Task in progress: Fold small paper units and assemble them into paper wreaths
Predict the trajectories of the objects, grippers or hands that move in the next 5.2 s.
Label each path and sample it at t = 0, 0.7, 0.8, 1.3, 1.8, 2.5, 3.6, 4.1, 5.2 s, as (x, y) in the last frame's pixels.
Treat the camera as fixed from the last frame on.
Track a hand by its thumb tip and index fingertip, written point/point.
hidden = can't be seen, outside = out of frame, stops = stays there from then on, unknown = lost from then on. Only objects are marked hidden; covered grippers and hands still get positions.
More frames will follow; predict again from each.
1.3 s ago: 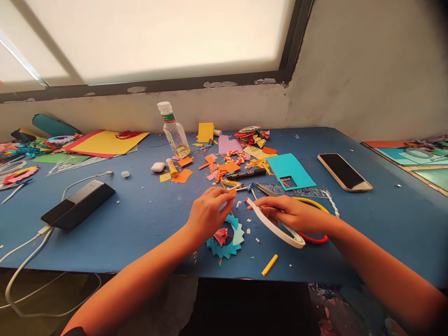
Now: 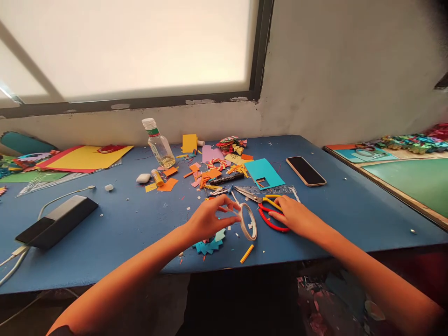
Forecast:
white tape roll: (248, 222) (273, 227) (275, 226) (295, 234) (302, 229) (273, 206) (265, 202) (265, 201) (270, 199)
scissors with red and yellow handles: (263, 203) (319, 216) (321, 217) (340, 230) (347, 221) (293, 202) (273, 211) stops
short strip of tape: hidden hidden hidden hidden hidden (249, 188) (198, 183) (208, 195) hidden
left hand: (241, 220)/(232, 212) (267, 225)/(260, 214) (271, 227)/(264, 214) (290, 238)/(282, 220) (294, 226)/(288, 219) (256, 192)/(248, 188) (210, 197)/(208, 195) (208, 193)/(210, 197) (207, 237)/(206, 233)
right hand: (269, 211)/(274, 209) (321, 240)/(316, 219) (325, 240)/(321, 223) (344, 249)/(342, 230) (346, 231)/(348, 220) (292, 207)/(297, 200) (264, 194)/(259, 190) (261, 194)/(265, 186) (217, 216)/(212, 197)

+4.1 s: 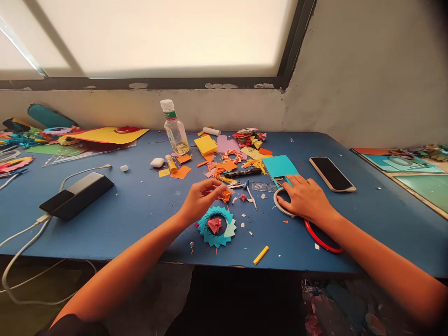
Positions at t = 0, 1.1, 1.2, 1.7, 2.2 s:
teal paper wreath: (216, 227) (221, 227) (223, 227) (242, 212) (245, 211)
pink folded paper piece: (214, 225) (218, 226) (221, 227) (247, 196) (243, 194)
short strip of tape: (225, 189) hidden hidden (257, 173) (253, 176)
left hand: (227, 187)/(227, 191) (220, 231)/(219, 227) (224, 229)/(227, 225) (244, 205)/(247, 197) (245, 193)/(241, 191)
right hand: (279, 194)/(285, 186) (233, 212)/(229, 191) (232, 214)/(230, 189) (249, 199)/(254, 171) (251, 186)/(249, 173)

